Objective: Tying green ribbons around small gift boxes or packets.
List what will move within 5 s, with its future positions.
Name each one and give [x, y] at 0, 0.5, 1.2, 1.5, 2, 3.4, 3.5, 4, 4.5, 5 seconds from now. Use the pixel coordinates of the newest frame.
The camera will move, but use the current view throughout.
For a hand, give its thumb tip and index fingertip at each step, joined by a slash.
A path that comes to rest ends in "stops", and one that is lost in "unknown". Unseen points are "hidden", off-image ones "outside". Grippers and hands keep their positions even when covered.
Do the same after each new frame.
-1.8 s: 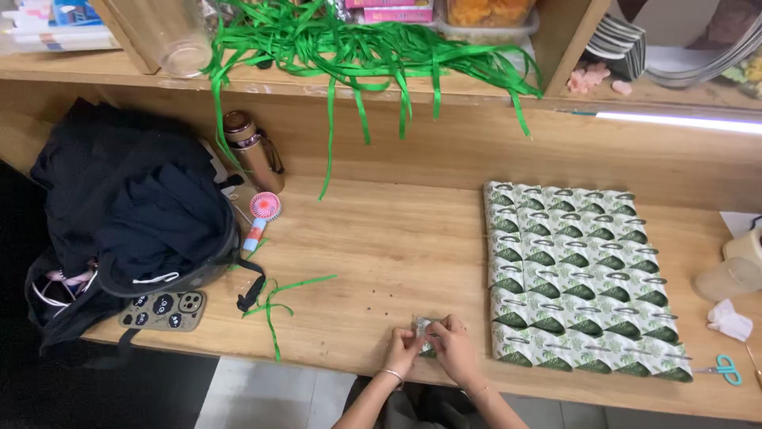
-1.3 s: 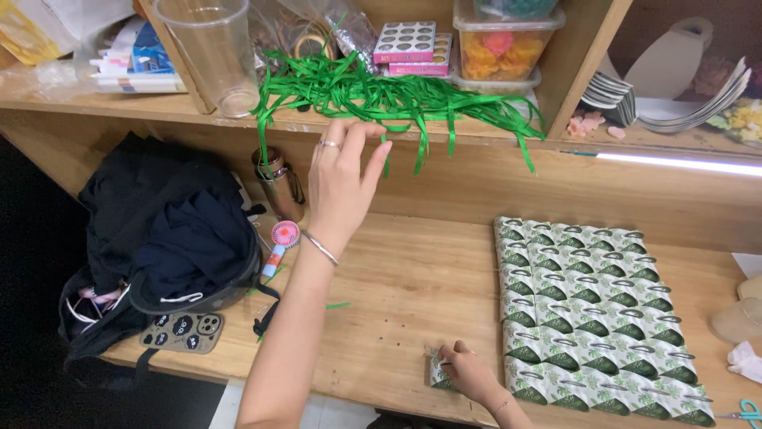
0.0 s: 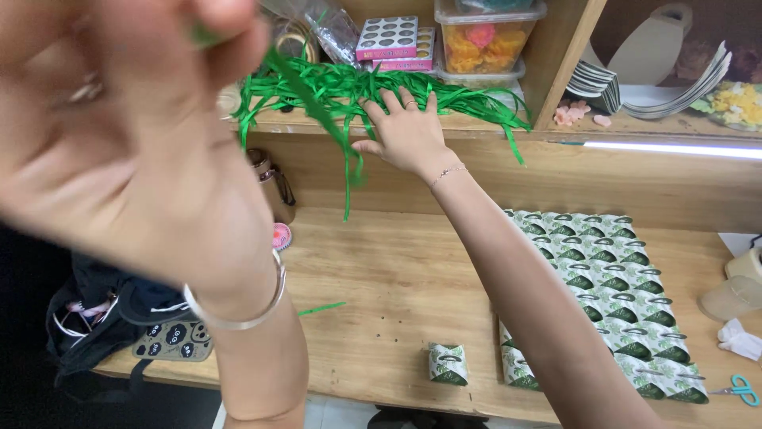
small leaf-patterned gift box: [448, 363] [448, 363] [448, 363] [450, 372] [444, 378] [443, 377] [440, 374] [429, 380] stops
green ribbon: [312, 105] [360, 358] [502, 370] [503, 390] [485, 349] [451, 376] [452, 373] [432, 377] [422, 380] [431, 376]
left hand: [245, 157]/[238, 161] [381, 289]/[370, 273] [500, 381]/[485, 365] [463, 372]/[456, 360] [446, 385]/[436, 380] [401, 344]/[404, 345] [414, 345]/[418, 347] [427, 360]/[422, 338] [409, 358]/[409, 351] [406, 346]/[406, 347]

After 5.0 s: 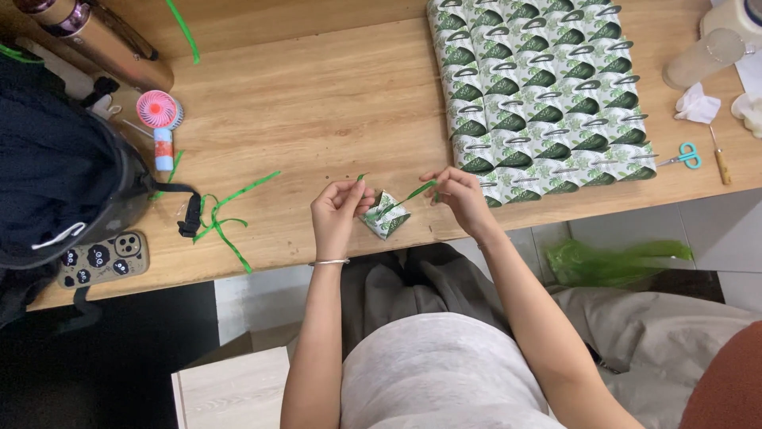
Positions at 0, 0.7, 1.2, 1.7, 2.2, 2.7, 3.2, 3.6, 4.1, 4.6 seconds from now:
small leaf-patterned gift box: [386, 216] [394, 208] [393, 214] [398, 212] [395, 214] [399, 206] stops
green ribbon: [393, 206] [405, 176] [400, 181] [406, 193] [398, 186] [394, 190] [392, 188] [395, 196] [397, 193] [401, 194]
left hand: [360, 184]/[361, 185] [385, 175]/[385, 172] [403, 185]/[399, 172] [408, 193]/[400, 175] [401, 190]/[382, 170] [394, 188]/[380, 175] [395, 191]/[378, 180] [356, 179]/[337, 174] [328, 192]/[306, 191] [341, 190]/[320, 180]
right hand: [438, 184]/[437, 188] [412, 184]/[406, 172] [409, 191]/[401, 189] [417, 176]/[412, 188] [406, 203]/[401, 183] [414, 187]/[409, 187] [407, 194]/[408, 197] [446, 206]/[450, 208] [478, 186]/[488, 189] [474, 176]/[489, 162]

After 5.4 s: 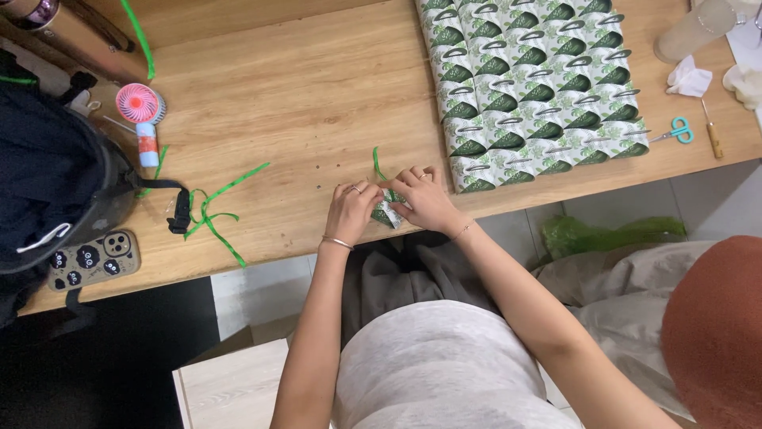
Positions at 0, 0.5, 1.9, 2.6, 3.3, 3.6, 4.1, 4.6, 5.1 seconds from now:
small leaf-patterned gift box: [387, 209] [388, 211] [395, 211] [396, 213] stops
green ribbon: [382, 181] [384, 187] [389, 198] [394, 195] [394, 205] [397, 200] stops
left hand: [381, 197]/[377, 195] [381, 197]/[378, 194] [383, 194]/[385, 189] [391, 201]/[384, 195] [395, 203]/[390, 195] [397, 201]/[388, 199] [402, 207]/[399, 203] [400, 214]/[402, 204] [396, 206]/[394, 196]
right hand: [393, 206]/[390, 191] [394, 203]/[402, 199] [405, 191]/[397, 186] [405, 192]/[406, 183] [401, 204]/[393, 198] [401, 196]/[398, 193] [402, 190]/[401, 190] [400, 190]/[399, 190] [405, 185]/[400, 186]

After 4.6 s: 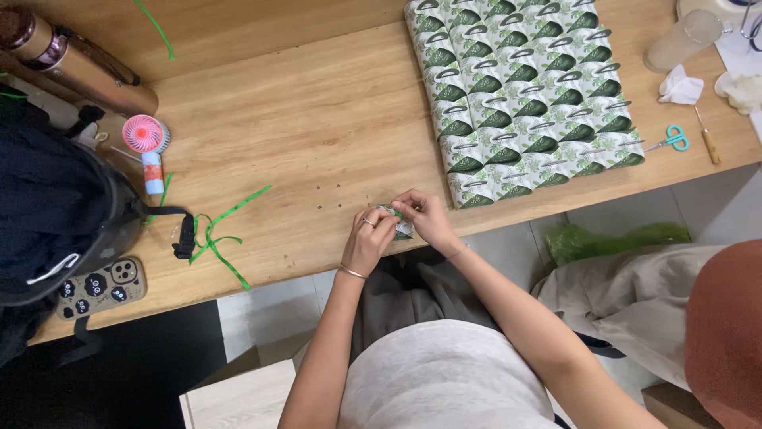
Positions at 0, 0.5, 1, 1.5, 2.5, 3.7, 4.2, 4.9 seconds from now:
small leaf-patterned gift box: [399, 224] [396, 226] [394, 225] [385, 220] [386, 224] [391, 214] [385, 219] [391, 211]
left hand: [395, 228]/[396, 219] [390, 221]/[388, 211] [390, 223]/[385, 222] [398, 224]/[402, 229] [408, 238]/[409, 238] [395, 217]/[384, 204] [371, 220]/[375, 201] [382, 216]/[379, 210]
right hand: [394, 205]/[394, 205] [399, 200]/[395, 201] [395, 214]/[393, 218] [395, 212]/[394, 214] [373, 204]/[374, 202] [423, 202]/[418, 207] [397, 226]/[399, 195] [406, 204]/[404, 198]

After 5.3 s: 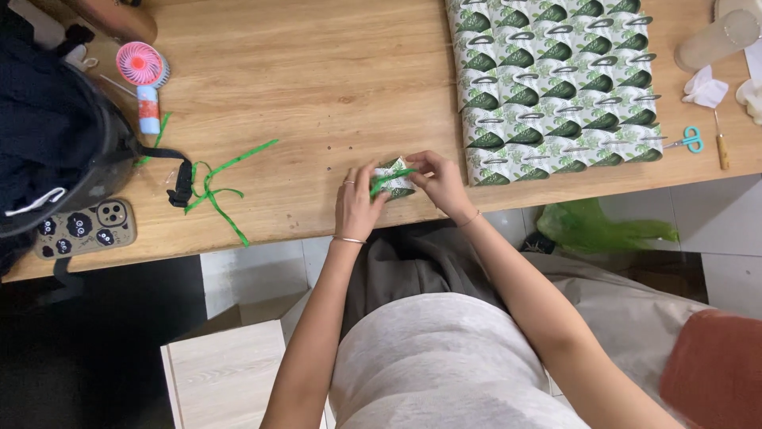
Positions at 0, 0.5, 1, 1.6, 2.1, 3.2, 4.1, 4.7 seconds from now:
left hand: [386, 194]/[377, 167] [389, 186]/[385, 179] [394, 182]/[391, 180] [397, 175]/[386, 178] [395, 188]/[377, 163] [387, 192]/[389, 185] [390, 195]/[388, 192] [376, 171]/[364, 155]
right hand: [411, 175]/[408, 163] [410, 177]/[409, 174] [413, 175]/[408, 178] [391, 190]/[392, 194] [389, 184]/[390, 168] [395, 171]/[394, 173] [394, 171]/[393, 174] [397, 179]/[394, 171]

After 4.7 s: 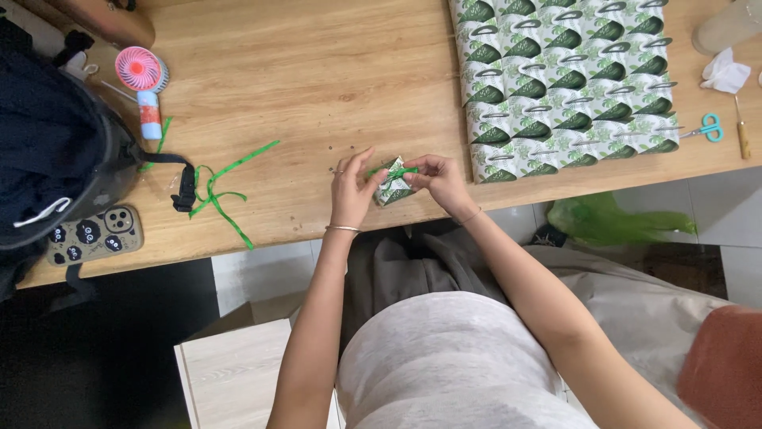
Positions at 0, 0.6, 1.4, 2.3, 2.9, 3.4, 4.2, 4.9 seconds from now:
small leaf-patterned gift box: [393, 182] [398, 181] [404, 183] [393, 183] [392, 184] [393, 186] [403, 187] [377, 124]
green ribbon: [394, 174] [398, 172] [400, 178] [392, 182] [392, 184] [393, 175] [409, 179] [376, 119]
left hand: [385, 170]/[372, 153] [397, 184]/[393, 181] [406, 186]/[399, 172] [394, 177]/[389, 173] [396, 187]/[383, 168] [375, 175]/[368, 171] [406, 184]/[402, 171] [369, 125]/[364, 118]
right hand: [406, 176]/[403, 167] [407, 167]/[409, 166] [418, 173]/[404, 155] [394, 189]/[397, 192] [408, 194]/[415, 160] [406, 166]/[403, 166] [436, 207]/[433, 203] [435, 208]/[438, 203]

